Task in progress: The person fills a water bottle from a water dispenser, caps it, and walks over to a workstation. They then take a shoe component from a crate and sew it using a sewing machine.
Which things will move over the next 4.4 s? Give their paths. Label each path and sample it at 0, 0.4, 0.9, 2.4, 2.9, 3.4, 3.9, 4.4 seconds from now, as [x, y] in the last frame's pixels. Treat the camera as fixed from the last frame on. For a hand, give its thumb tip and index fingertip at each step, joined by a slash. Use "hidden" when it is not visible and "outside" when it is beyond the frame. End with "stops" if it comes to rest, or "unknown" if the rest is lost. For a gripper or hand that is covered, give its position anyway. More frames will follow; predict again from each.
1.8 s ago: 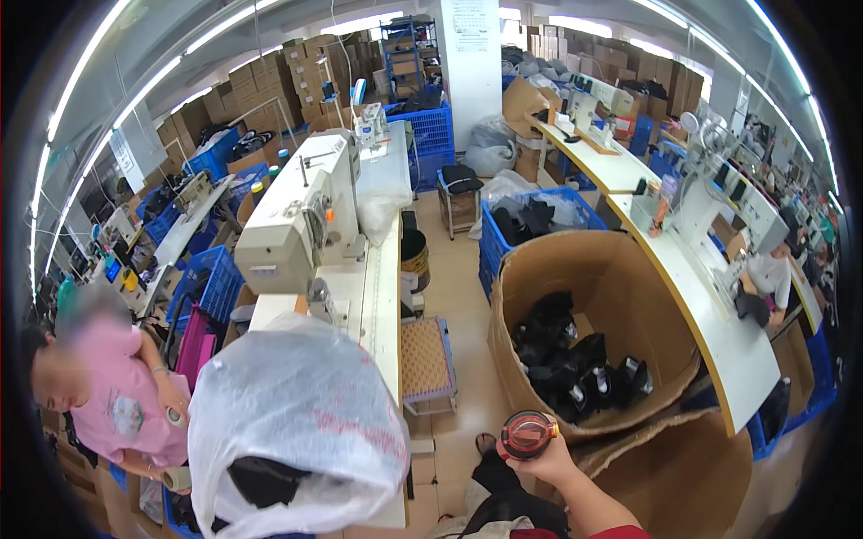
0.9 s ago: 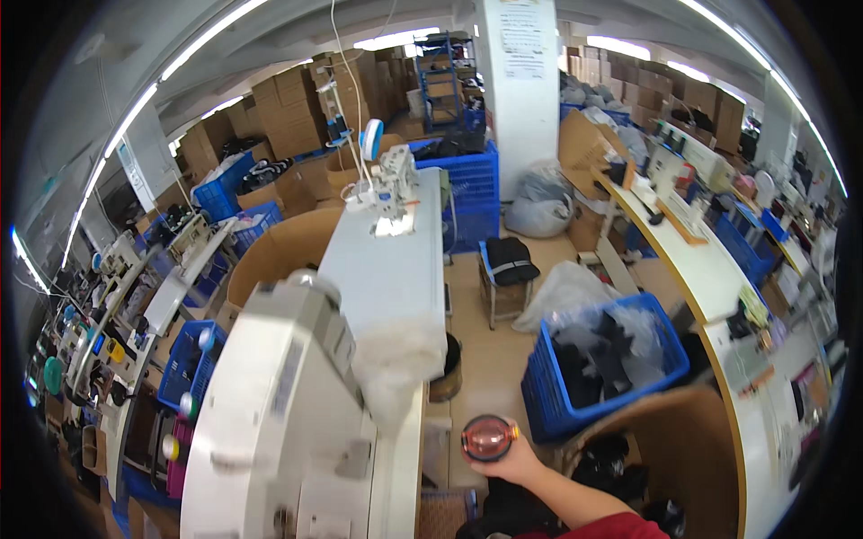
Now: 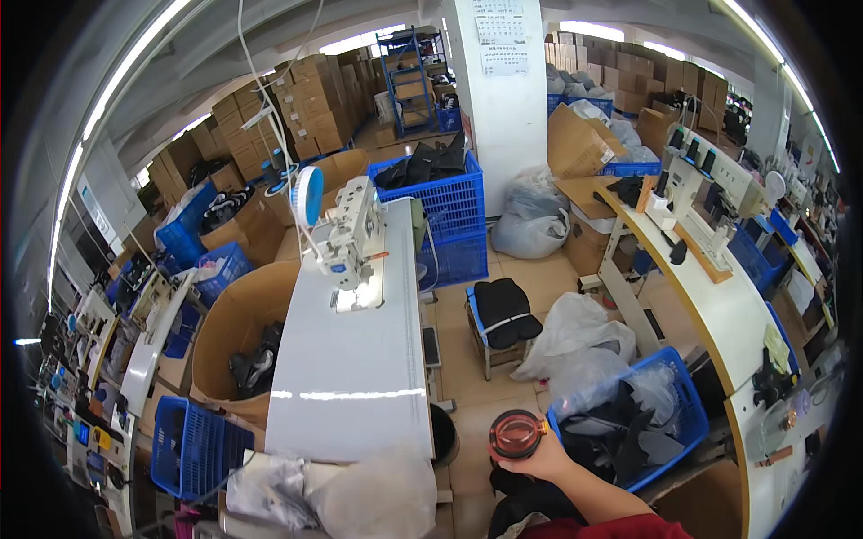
red water bottle: [515, 443] [494, 388] [488, 352] [485, 236] [482, 222] [490, 200] [491, 184] [492, 169]
dark bottle cap with yellow button: [516, 433] [492, 381] [481, 336] [428, 357] [431, 368] [429, 372] stops
left hand: outside [406, 518]/[397, 507] [489, 348]/[483, 297] [413, 348]/[427, 349] [414, 359]/[430, 360] [416, 364]/[427, 362] stops
right hand: [499, 465]/[515, 422] [491, 408]/[493, 367] [473, 365]/[473, 330] [503, 265]/[487, 219] [501, 243]/[490, 208] [513, 217]/[502, 192] unknown

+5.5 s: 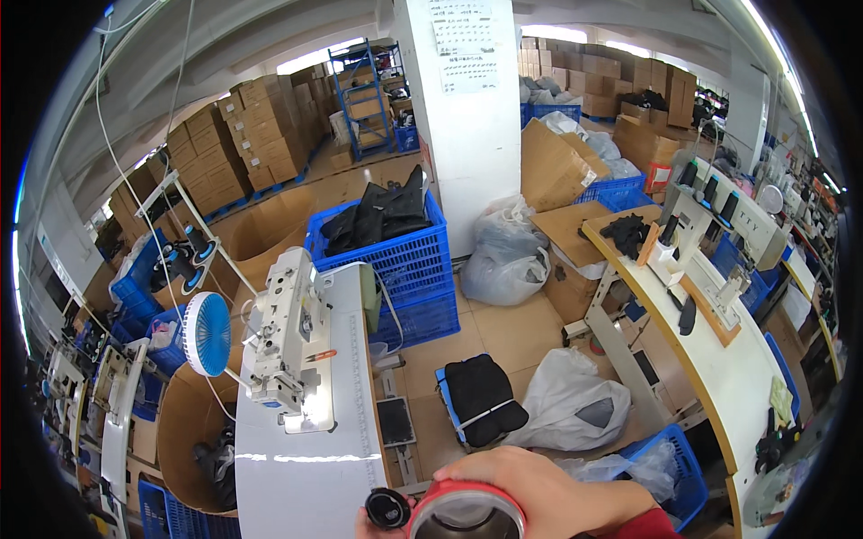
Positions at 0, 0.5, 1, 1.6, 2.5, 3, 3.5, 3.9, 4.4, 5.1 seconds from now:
red water bottle: [465, 516] [446, 491] [438, 483] [426, 492] [417, 499] [409, 505] [411, 490] [498, 430] [599, 331] [668, 219]
dark bottle cap with yellow button: [388, 508] [422, 498] [417, 481] [409, 495] [405, 498] [391, 511] [394, 484] [490, 421] [602, 317] [669, 208]
left hand: [365, 505]/[384, 492] [442, 529]/[423, 469] [442, 507]/[408, 450] [401, 527]/[427, 484] [402, 526]/[424, 491] outside/[415, 505] [427, 507]/[429, 458] [436, 473]/[464, 428] [463, 394]/[485, 349] [406, 470]/[393, 469]
right hand: outside/[451, 482] [438, 520]/[427, 464] [434, 506]/[423, 452] [421, 514]/[408, 461] [417, 516]/[399, 468] [411, 520]/[394, 473] [423, 504]/[419, 463] [449, 483]/[443, 433] [567, 364]/[586, 341] [649, 281]/[668, 281]

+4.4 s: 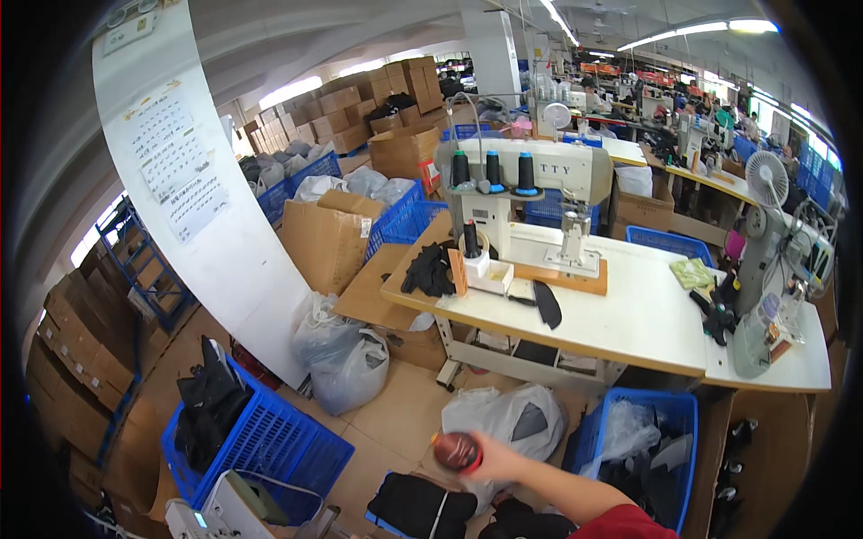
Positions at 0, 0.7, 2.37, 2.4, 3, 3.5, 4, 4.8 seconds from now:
red water bottle: [464, 454] [461, 253] [441, 353] [441, 353] hidden hidden hidden hidden
dark bottle cap with yellow button: [454, 450] [454, 242] [438, 333] [438, 333] hidden hidden hidden hidden
right hand: [460, 478]/[462, 437] [483, 300]/[502, 284] outside outside outside outside outside outside

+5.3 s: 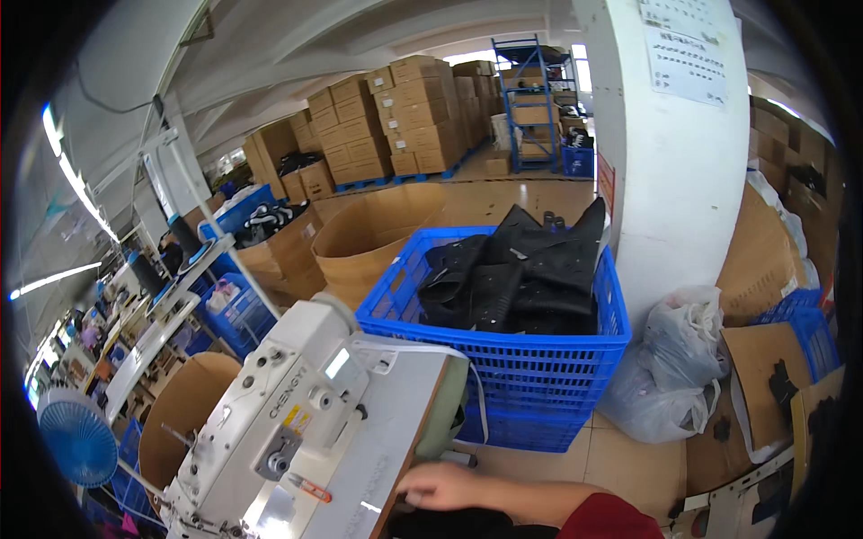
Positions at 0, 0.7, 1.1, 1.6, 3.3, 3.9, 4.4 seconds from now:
black boot upper: hidden [484, 284] [461, 252] [491, 381] outside outside outside
right hand: [412, 496]/[403, 485] [454, 292]/[462, 264] [489, 268]/[479, 248] [586, 357]/[567, 348] outside outside outside

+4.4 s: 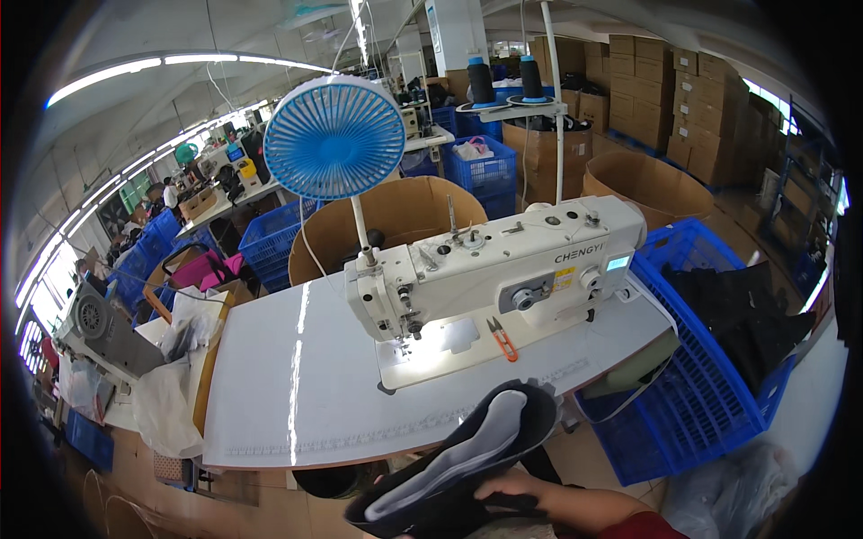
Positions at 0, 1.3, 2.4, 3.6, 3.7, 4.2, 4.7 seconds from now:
black boot upper: [458, 472] [409, 428] [408, 422] [413, 420] [413, 419] [413, 419] [406, 414]
left hand: [389, 490]/[397, 476] [371, 431]/[369, 420] [376, 406]/[355, 401] [418, 425]/[406, 383] [419, 423]/[407, 383] [421, 423]/[406, 388] [417, 410]/[404, 378]
right hand: [465, 475]/[456, 461] [445, 409]/[406, 387] [454, 398]/[441, 391] [448, 402]/[434, 390] [447, 401]/[433, 389] [451, 404]/[436, 392] [447, 386]/[441, 380]

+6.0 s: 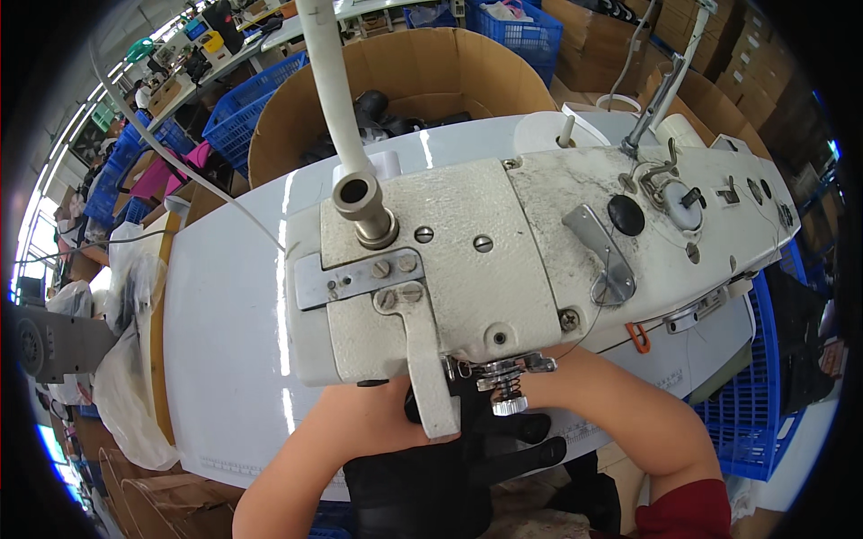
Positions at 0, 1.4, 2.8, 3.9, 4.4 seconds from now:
black boot upper: [438, 458] [434, 465] [438, 445] [444, 438] [443, 438]
left hand: [451, 433]/[435, 362] [453, 429]/[431, 366] [456, 414]/[440, 347] [461, 410]/[439, 349] [461, 407]/[435, 349]
right hand: [497, 379]/[472, 364] [495, 377]/[464, 354] [489, 349]/[460, 326] [484, 336]/[458, 316] [492, 341]/[464, 316]

